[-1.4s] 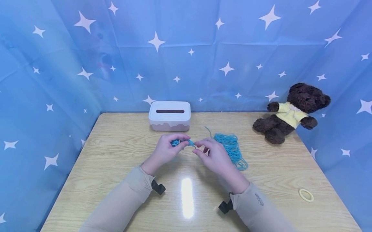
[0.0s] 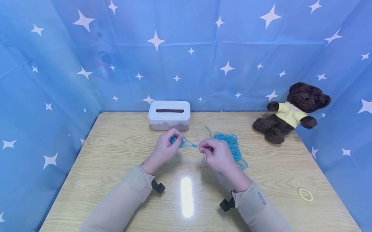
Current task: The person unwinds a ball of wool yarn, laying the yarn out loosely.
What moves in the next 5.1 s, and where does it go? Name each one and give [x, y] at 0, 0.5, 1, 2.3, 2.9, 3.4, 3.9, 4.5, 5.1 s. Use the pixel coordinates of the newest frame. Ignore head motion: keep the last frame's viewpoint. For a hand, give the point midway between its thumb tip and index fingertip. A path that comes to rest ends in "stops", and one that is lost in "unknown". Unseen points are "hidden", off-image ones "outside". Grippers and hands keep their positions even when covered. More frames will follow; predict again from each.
ball of turquoise wool yarn: [177, 141] [181, 147] [182, 150] [183, 150] [182, 149] [182, 150] [185, 152] [182, 148] [182, 149]
left hand: [187, 139] [198, 147] [199, 151] [198, 151] [198, 151] [198, 152] [197, 152] stops
right hand: [205, 149] [203, 146] [201, 147] [203, 154] [201, 151] [201, 153] [201, 155] [200, 150] [201, 147]

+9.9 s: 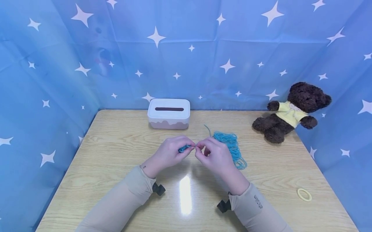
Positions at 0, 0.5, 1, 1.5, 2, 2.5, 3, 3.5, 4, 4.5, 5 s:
ball of turquoise wool yarn: [183, 149] [183, 148] [183, 147] [184, 150] [183, 149] [181, 146] [183, 147] [177, 140] [177, 142] [179, 150] [175, 139]
left hand: [198, 147] [198, 146] [197, 146] [197, 148] [195, 147] [195, 145] [200, 144] [193, 138] [186, 140] [193, 136] [187, 135]
right hand: [203, 148] [203, 150] [202, 147] [201, 149] [203, 147] [197, 147] [203, 144] [204, 144] [194, 153] [200, 146] [192, 154]

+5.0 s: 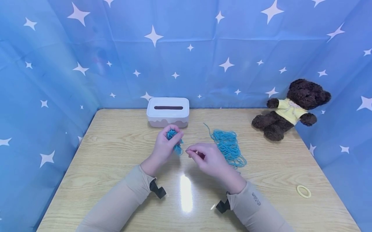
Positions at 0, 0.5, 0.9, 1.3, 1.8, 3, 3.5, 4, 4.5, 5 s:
ball of turquoise wool yarn: [174, 139] [178, 139] [189, 140] [182, 142] [181, 142] [179, 140] [178, 139] [175, 138] stops
left hand: [186, 134] [185, 129] [198, 136] [195, 145] [194, 140] [192, 141] [192, 140] [190, 138] [190, 138] [183, 140]
right hand: [191, 153] [189, 154] [198, 144] [199, 143] [203, 141] [210, 142] [214, 137] [214, 142] [215, 141] [221, 141]

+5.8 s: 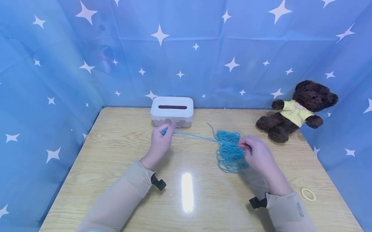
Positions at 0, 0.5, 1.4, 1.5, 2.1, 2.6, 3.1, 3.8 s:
ball of turquoise wool yarn: [164, 131] [154, 128] [171, 134] [171, 134] [169, 132] [184, 155] [177, 141] [170, 134]
left hand: [174, 131] [165, 126] [185, 133] [185, 132] [186, 128] [195, 159] [189, 144] [176, 138]
right hand: [246, 145] [262, 159] [211, 153] [205, 156] [221, 148] [245, 134] [274, 140] [294, 153]

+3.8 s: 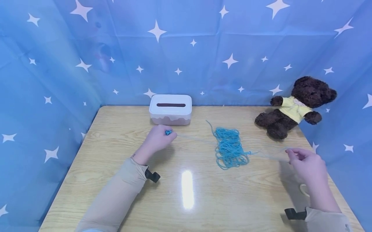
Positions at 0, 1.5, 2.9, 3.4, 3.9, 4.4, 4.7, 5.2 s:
ball of turquoise wool yarn: [168, 132] [175, 132] [174, 133] [179, 136] [181, 134] [179, 136] [178, 135] [174, 131]
left hand: [174, 136] [191, 130] [189, 133] [194, 137] [194, 136] [191, 139] [192, 136] [187, 129]
right hand: [292, 150] [220, 139] [248, 149] [193, 143] [205, 146] [231, 145] [248, 145] [259, 159]

